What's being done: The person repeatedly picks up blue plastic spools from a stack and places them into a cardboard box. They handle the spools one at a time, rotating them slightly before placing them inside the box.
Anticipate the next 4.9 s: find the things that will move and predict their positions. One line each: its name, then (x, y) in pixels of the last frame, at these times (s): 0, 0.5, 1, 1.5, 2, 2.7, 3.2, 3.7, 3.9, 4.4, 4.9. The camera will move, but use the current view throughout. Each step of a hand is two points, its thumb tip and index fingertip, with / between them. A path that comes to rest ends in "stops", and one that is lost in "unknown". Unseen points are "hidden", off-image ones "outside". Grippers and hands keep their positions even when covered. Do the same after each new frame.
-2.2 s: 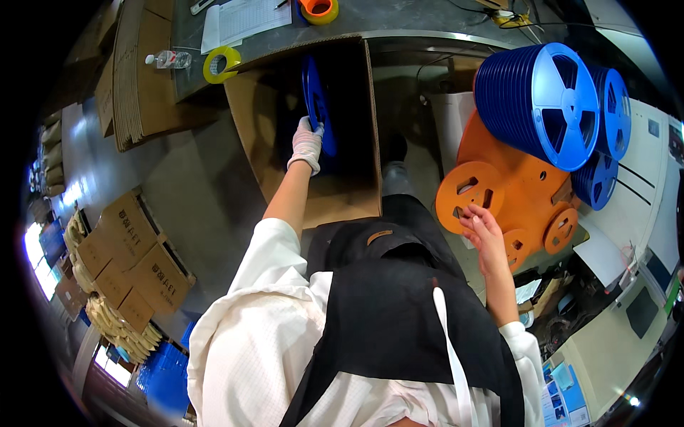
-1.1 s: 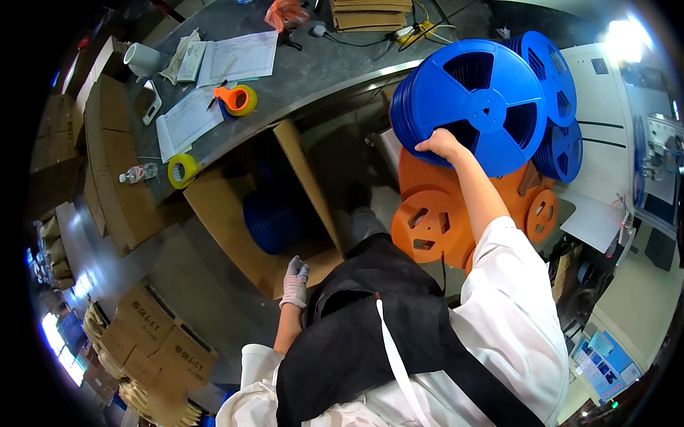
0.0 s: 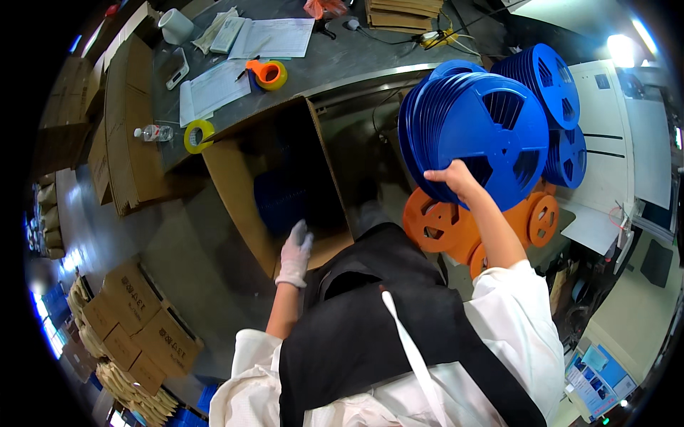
stack of blue plastic spools: (481, 141) (350, 252) (312, 278) (302, 276) (309, 250) (253, 281) (287, 262) (295, 288) (279, 298) (305, 262) (315, 267)
blue plastic spool: hidden hidden hidden hidden hidden (262, 260) (291, 244) (284, 250) (218, 265) (197, 296) (222, 277)
left hand: (311, 235)/(304, 222) (336, 221)/(333, 181) (287, 241)/(274, 203) (253, 242)/(247, 221) (243, 214)/(249, 206) (240, 279)/(215, 259) (260, 239)/(240, 216) (315, 277)/(275, 226) (234, 286)/(237, 255) (203, 313)/(220, 301) (221, 297)/(248, 282)
right hand: (424, 176)/(429, 161) (336, 308)/(335, 274) (310, 325)/(315, 295) (312, 325)/(323, 283) (318, 321)/(328, 281) (388, 283)/(387, 303) (430, 294)/(402, 307) (376, 302)/(343, 285) (349, 314)/(317, 276) (362, 267)/(344, 229) (344, 273)/(333, 236)

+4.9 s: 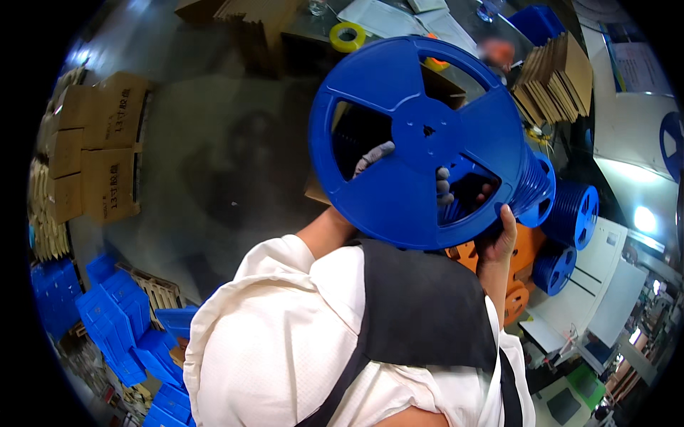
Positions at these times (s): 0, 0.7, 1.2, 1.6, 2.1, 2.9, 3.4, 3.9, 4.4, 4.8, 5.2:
stack of blue plastic spools: (486, 190) (500, 187) (492, 186) (484, 199) (491, 205) (498, 178) (480, 176) (487, 192) (509, 199) (496, 195) (506, 194)
blue plastic spool: (427, 131) (432, 155) (431, 130) (383, 113) (393, 108) hidden hidden hidden hidden hidden hidden
blue plastic spool: hidden hidden hidden hidden hidden (490, 169) (475, 165) (469, 162) (456, 152) (460, 162) (447, 169)
left hand: (394, 144)/(442, 155) (340, 70)/(367, 69) (344, 108)/(355, 108) (354, 108)/(355, 107) (386, 113)/(384, 102) (411, 194)/(440, 179) (395, 191)/(411, 182) (392, 187)/(404, 177) (376, 190)/(382, 177) (381, 191)/(388, 181) (361, 159)/(374, 154)
right hand: (505, 206)/(493, 183) (507, 225)/(495, 207) (513, 207)/(501, 190) (512, 225)/(510, 212) (512, 234)/(507, 224) (548, 232)/(539, 223) (548, 231)/(535, 220) (540, 225)/(528, 197) (524, 234)/(514, 206) (515, 236)/(514, 204) (510, 237)/(505, 207)

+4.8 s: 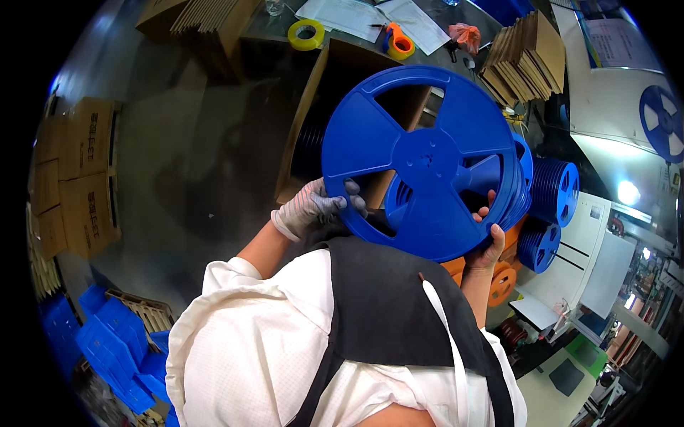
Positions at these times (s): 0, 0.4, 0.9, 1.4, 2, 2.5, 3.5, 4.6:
stack of blue plastic spools: (470, 187) (480, 185) (473, 179) (477, 174) (458, 191) (460, 195) (472, 187) (492, 196)
blue plastic spool: (427, 159) (415, 166) (387, 168) (381, 175) (350, 138) (329, 130) (358, 125) hidden
blue plastic spool: hidden hidden hidden hidden hidden hidden (462, 178) (417, 144)
left hand: (345, 199)/(353, 186) (322, 167)/(337, 158) (430, 76)/(427, 66) (426, 84)/(418, 79) (276, 118)/(282, 115) (308, 128)/(309, 119) (352, 151)/(340, 124) (340, 198)/(347, 182)
right hand: (493, 228)/(490, 194) (488, 231)/(481, 199) (480, 227)/(465, 194) (475, 227)/(456, 195) (487, 198)/(477, 179) (485, 212)/(477, 194) (503, 224)/(491, 205) (501, 212)/(491, 192)

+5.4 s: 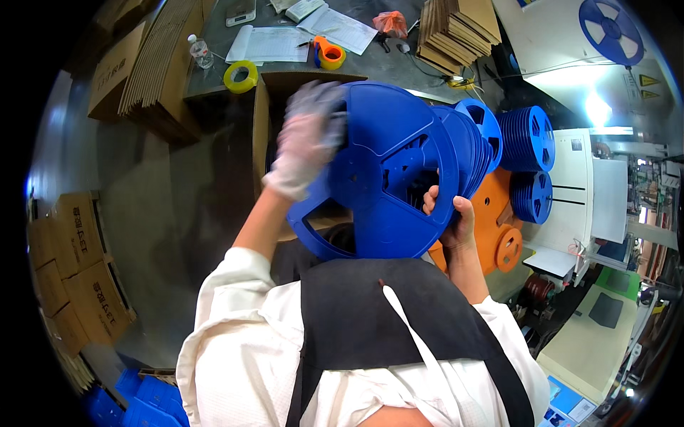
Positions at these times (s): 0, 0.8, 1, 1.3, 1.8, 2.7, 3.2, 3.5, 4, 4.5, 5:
stack of blue plastic spools: (449, 165) (439, 167) (436, 166) (434, 162) (422, 186) (433, 171) (418, 151) (438, 179) (429, 162) (423, 151) (428, 151)
blue plastic spool: (356, 176) (372, 167) (368, 158) (352, 146) (281, 153) (297, 140) hidden hidden hidden hidden hidden
blue plastic spool: hidden hidden hidden hidden hidden hidden (408, 143) (355, 136) (340, 152) (335, 165) (336, 178)
left hand: (344, 118)/(343, 89) (289, 183)/(303, 184) (290, 199)/(302, 182) (273, 196)/(284, 175) (278, 174)/(267, 152) (299, 167)/(287, 144) (349, 196)/(369, 176) (304, 187)/(306, 171) (277, 213)/(281, 195) (344, 139)/(343, 103) (312, 85)/(314, 90)
right hand: (456, 199)/(434, 174) (461, 197)/(445, 169) (458, 189)/(443, 164) (451, 177)/(434, 157) (455, 187)/(442, 173) (472, 192)/(456, 176) (499, 174)/(476, 158) (470, 164)/(453, 153) (455, 179)/(435, 152) (435, 187)/(407, 176) (437, 192)/(416, 174)

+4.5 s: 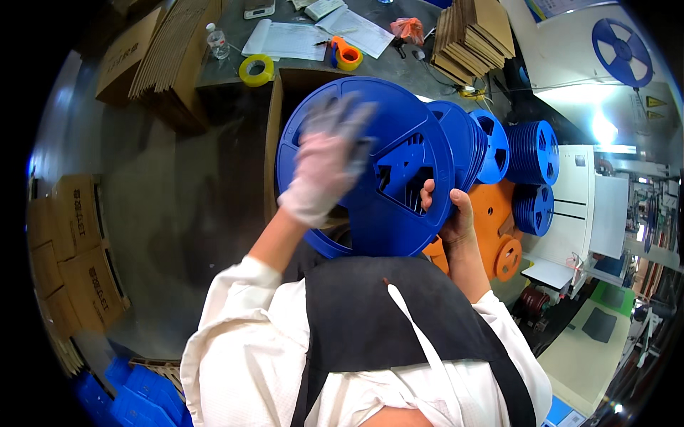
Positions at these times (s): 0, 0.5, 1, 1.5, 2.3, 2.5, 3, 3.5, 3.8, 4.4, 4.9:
stack of blue plastic spools: (444, 158) (447, 158) (434, 167) (420, 185) (441, 197) (441, 196) (446, 168) (445, 171) (463, 170) (453, 160) (441, 160)
blue plastic spool: (358, 165) (355, 178) (368, 166) (319, 146) (306, 136) (305, 139) hidden hidden hidden hidden hidden
blue plastic spool: hidden hidden hidden hidden hidden hidden (441, 160) (413, 151) (363, 135) (375, 162) (369, 170)
left hand: (369, 141)/(371, 105) (337, 84)/(336, 90) (285, 190)/(299, 181) (262, 186)/(271, 175) (300, 154)/(292, 136) (301, 157)/(290, 136) (342, 189)/(352, 164) (345, 200)/(361, 187) (305, 203)/(309, 185) (306, 211)/(313, 190) (450, 140)/(449, 128)
right hand: (453, 193)/(426, 181) (454, 198)/(434, 180) (462, 183)/(439, 172) (453, 179)/(440, 173) (472, 202)/(462, 196) (472, 201)/(461, 195) (511, 194)/(491, 195) (516, 177)/(476, 158) (473, 179)/(466, 165) (471, 199)/(455, 165) (460, 201)/(437, 179)

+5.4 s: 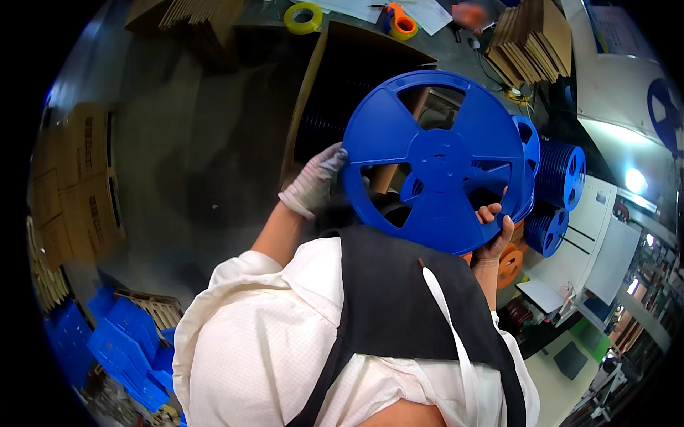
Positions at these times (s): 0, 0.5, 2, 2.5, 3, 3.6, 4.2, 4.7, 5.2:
stack of blue plastic spools: (486, 179) (483, 158) (479, 195) (478, 162) (499, 188) (495, 163) (500, 163) (491, 161) (476, 176)
blue plastic spool: (438, 159) (418, 122) (343, 106) hidden hidden hidden hidden hidden hidden
blue plastic spool: hidden hidden hidden (472, 155) (439, 113) (413, 129) (413, 147) (397, 155) (416, 146)
left hand: (345, 153)/(357, 146) (331, 151)/(340, 128) (333, 133)/(321, 102) (387, 170)/(406, 162) (367, 171)/(375, 159) (342, 189)/(346, 177) (383, 120)/(384, 91) (413, 62)/(406, 65) (327, 158)/(342, 148)
right hand: (506, 218)/(503, 187) (508, 181)/(490, 158) (520, 215)/(507, 209) (551, 219)/(528, 205) (544, 198)/(524, 183) (516, 192)/(500, 162) (489, 200)/(480, 173) (478, 205)/(472, 177) (483, 196)/(479, 172)

